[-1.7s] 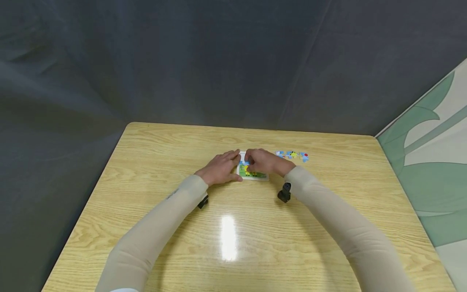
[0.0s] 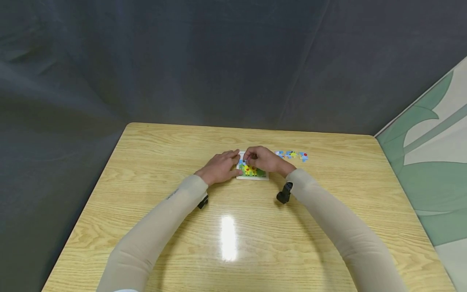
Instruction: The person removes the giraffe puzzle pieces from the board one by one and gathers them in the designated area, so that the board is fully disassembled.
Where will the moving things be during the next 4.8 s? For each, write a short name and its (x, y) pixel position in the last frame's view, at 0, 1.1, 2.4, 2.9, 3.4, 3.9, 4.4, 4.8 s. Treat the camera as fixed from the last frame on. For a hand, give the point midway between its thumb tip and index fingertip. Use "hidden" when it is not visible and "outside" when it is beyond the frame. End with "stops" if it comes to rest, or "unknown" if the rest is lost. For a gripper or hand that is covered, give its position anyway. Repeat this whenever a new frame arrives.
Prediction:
blue and green puzzle piece with yellow tip: (244, 163) (244, 165) (262, 163) (268, 164) (275, 166) (279, 166) stops
right hand: (251, 161) (250, 159) (269, 159) (276, 160) (282, 162) (287, 163) stops

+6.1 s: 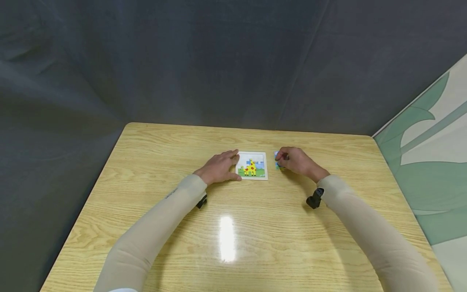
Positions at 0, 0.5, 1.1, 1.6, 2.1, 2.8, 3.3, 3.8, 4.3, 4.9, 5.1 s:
yellow giraffe body puzzle piece: (252, 165) (252, 165) (252, 165) (251, 165) (251, 165) (252, 164) (253, 164) (259, 164) (268, 164) (278, 164) (281, 164)
right hand: (283, 162) (273, 163) (261, 165) (257, 167) (257, 166) (259, 160) (260, 159) (268, 159) (275, 158) (286, 158) (289, 158)

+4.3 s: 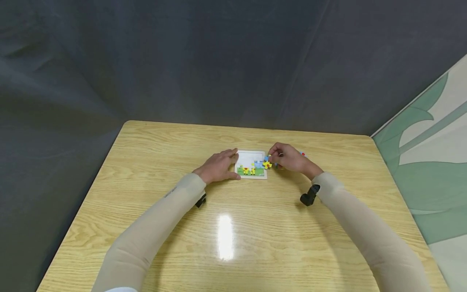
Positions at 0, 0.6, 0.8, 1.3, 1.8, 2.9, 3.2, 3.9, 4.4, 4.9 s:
yellow giraffe body puzzle piece: (267, 163) (277, 163) (280, 163) (288, 163) (293, 164) (292, 165) (292, 166) (292, 166) (292, 167) hidden
right hand: (274, 157) (286, 157) (289, 157) (297, 156) (301, 159) (297, 160) (297, 160) (297, 159) (292, 160) (281, 161)

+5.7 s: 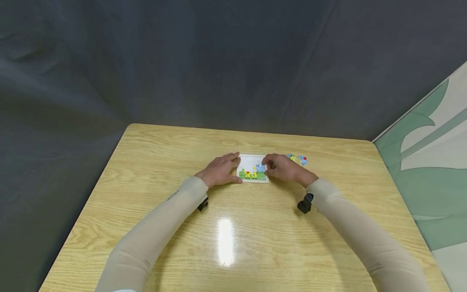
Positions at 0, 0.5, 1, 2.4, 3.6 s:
light blue and green puzzle piece: (260, 168) (261, 168) (262, 168) (261, 168) (271, 169)
right hand: (268, 169) (266, 171) (267, 170) (265, 169) (278, 166)

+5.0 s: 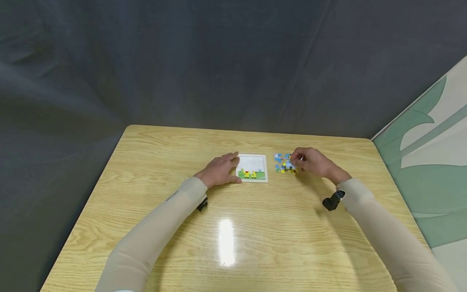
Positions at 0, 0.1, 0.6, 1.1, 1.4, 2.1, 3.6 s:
light blue and green puzzle piece: (289, 165) (290, 165) (296, 166) (302, 168) stops
right hand: (297, 163) (299, 162) (305, 163) (310, 165) (312, 166) (314, 167) (309, 164)

